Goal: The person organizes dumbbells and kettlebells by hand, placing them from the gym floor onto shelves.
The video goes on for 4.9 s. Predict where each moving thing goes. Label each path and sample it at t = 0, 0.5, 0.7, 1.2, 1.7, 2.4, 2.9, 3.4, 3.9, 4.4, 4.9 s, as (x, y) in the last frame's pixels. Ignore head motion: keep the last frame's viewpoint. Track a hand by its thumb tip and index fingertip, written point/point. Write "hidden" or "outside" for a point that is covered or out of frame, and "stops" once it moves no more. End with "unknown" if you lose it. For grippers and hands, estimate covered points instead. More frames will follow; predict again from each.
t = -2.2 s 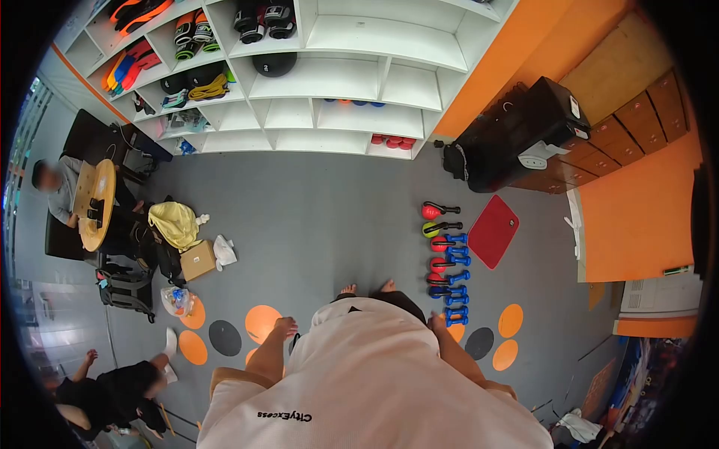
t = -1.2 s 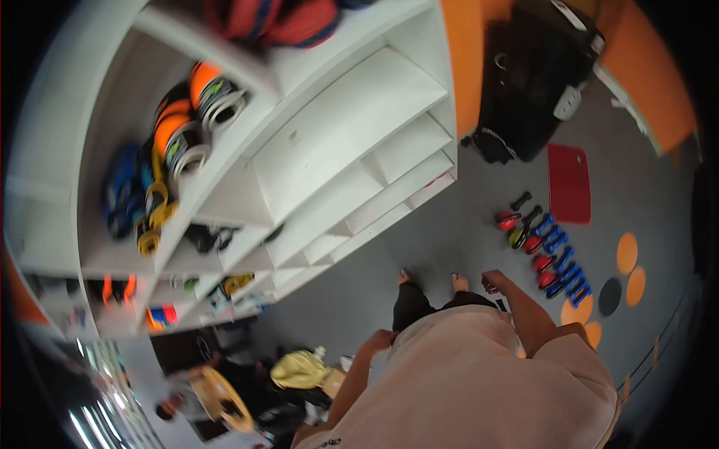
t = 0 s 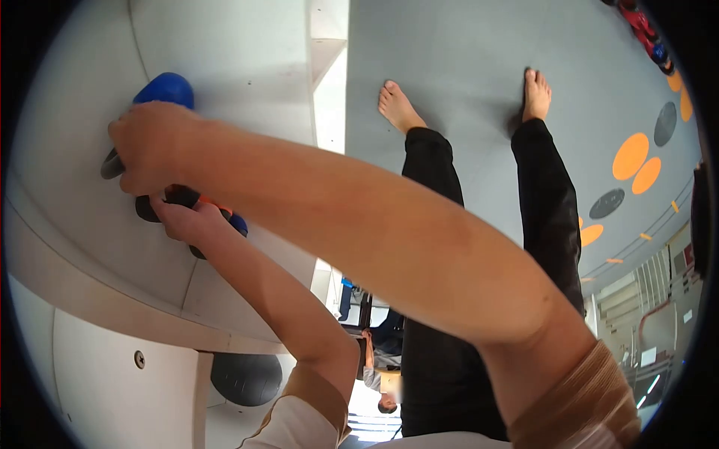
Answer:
blue kettlebell with black handle: (157, 103) (222, 79) (433, 79) (642, 190) hidden (664, 321) hidden hidden hidden hidden hidden
blue kettlebell with black handle: (163, 202) (168, 175) (183, 160) (562, 164) hidden hidden hidden hidden hidden hidden hidden
left hand: (151, 193)/(165, 183) (138, 198)/(151, 203) (145, 198)/(155, 207) (499, 245)/(492, 245) unknown
right hand: (139, 175)/(131, 153) (236, 169)/(240, 151) (443, 156)/(448, 157) (626, 209)/(625, 218) (644, 401)/(641, 407) (654, 327)/(653, 331) unknown

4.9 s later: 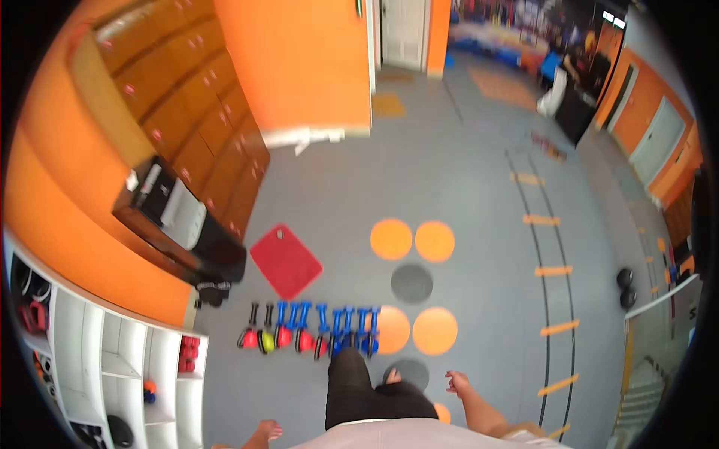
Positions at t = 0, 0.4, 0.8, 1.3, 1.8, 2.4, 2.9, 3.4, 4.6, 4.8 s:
left hand: (277, 422)/(279, 425) (279, 396)/(281, 396) unknown
right hand: (448, 373)/(447, 377) (490, 317)/(484, 316) (430, 331)/(424, 331) (283, 394)/(283, 398) (287, 379)/(288, 381) (255, 365)/(256, 369) (127, 392)/(132, 396) (111, 416)/(115, 419) (146, 388)/(147, 386) (145, 389)/(146, 388)

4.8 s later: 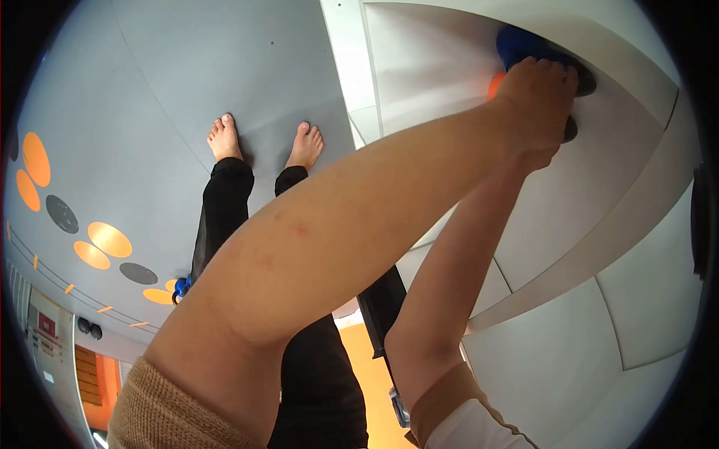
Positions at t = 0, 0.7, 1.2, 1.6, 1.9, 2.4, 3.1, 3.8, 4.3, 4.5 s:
small blue kettlebell: (534, 54) (295, 123) (163, 397) outside outside (244, 443) (219, 437) (201, 398) (173, 330) (174, 310)
orange kettlebell with black handle: (502, 90) (381, 169) (278, 433) outside outside outside (138, 446) (136, 423) (139, 326) (159, 315)
left hand: (561, 121)/(562, 81) (316, 177)/(311, 173) (186, 408)/(189, 414) outside outside (246, 447)/(254, 445) (217, 438)/(220, 443) (196, 406)/(197, 408) (170, 337)/(170, 336) (170, 315)/(170, 315)
right hand: (549, 121)/(543, 112) (376, 212)/(385, 219) outside/(299, 438) outside outside outside (138, 447)/(134, 447) (134, 422)/(134, 426) (137, 326)/(135, 328) (156, 316)/(154, 316)

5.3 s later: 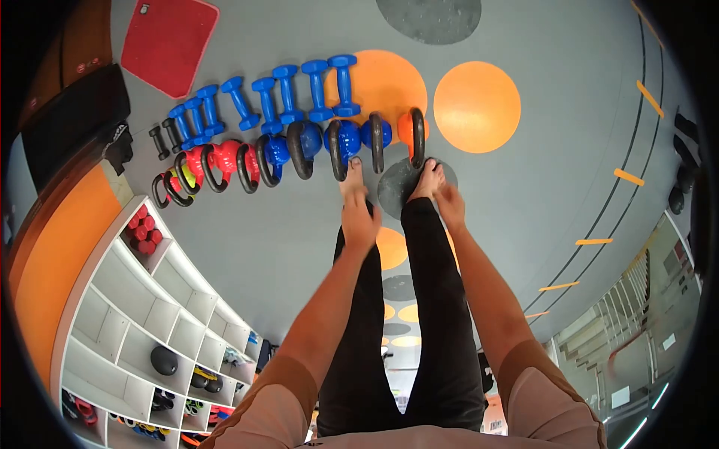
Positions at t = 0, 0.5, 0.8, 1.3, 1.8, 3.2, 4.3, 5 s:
left hand: (373, 210)/(365, 193) (355, 349)/(344, 324) (412, 388)/(409, 362) (251, 394)/(255, 383) (336, 387)/(338, 387) (300, 425)/(305, 415) (300, 448)/(300, 442) outside
right hand: (433, 193)/(437, 191) (483, 344)/(482, 338) (553, 398)/(548, 390) (493, 421)/(488, 414) (464, 425)/(459, 415) (311, 438)/(318, 434) outside outside

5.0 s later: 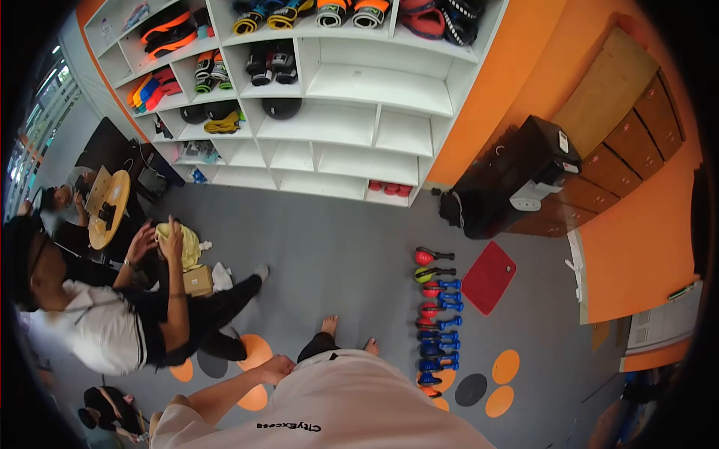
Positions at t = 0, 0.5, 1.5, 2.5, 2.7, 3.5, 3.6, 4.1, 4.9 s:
left hand: (296, 381)/(293, 378) (301, 374)/(301, 369) (308, 329)/(296, 334) (328, 290)/(336, 287) (329, 285)/(340, 280) (354, 273)/(349, 259) (356, 270)/(350, 256) (356, 264)/(351, 253) unknown
right hand: (433, 353)/(424, 342) (418, 405)/(410, 396) (375, 378)/(378, 389) (379, 293)/(373, 291) (378, 288)/(372, 283) (370, 278)/(384, 269) (371, 276)/(385, 267) (374, 269)/(386, 264) (376, 269)/(387, 264)

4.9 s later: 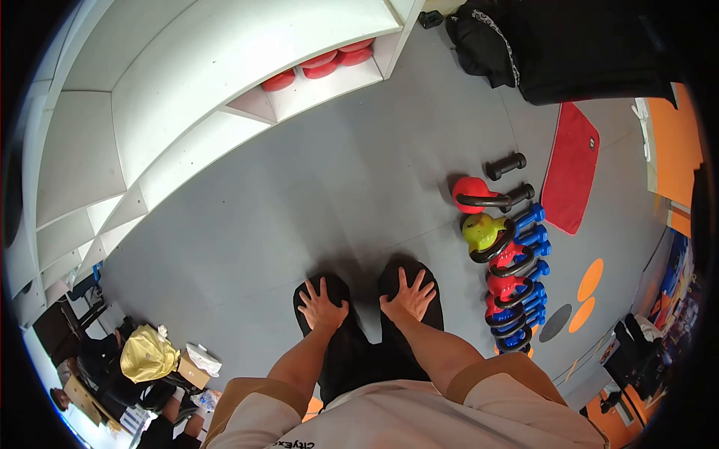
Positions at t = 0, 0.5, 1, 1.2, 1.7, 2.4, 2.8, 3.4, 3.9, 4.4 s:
right hand: (388, 298)/(406, 268) (388, 300)/(406, 270) (396, 296)/(409, 266) (400, 291)/(411, 261) (390, 198)/(392, 170) (392, 195)/(395, 167) (393, 191)/(396, 165) (343, 191)/(345, 172) (362, 173)/(354, 161) (356, 178)/(350, 169)

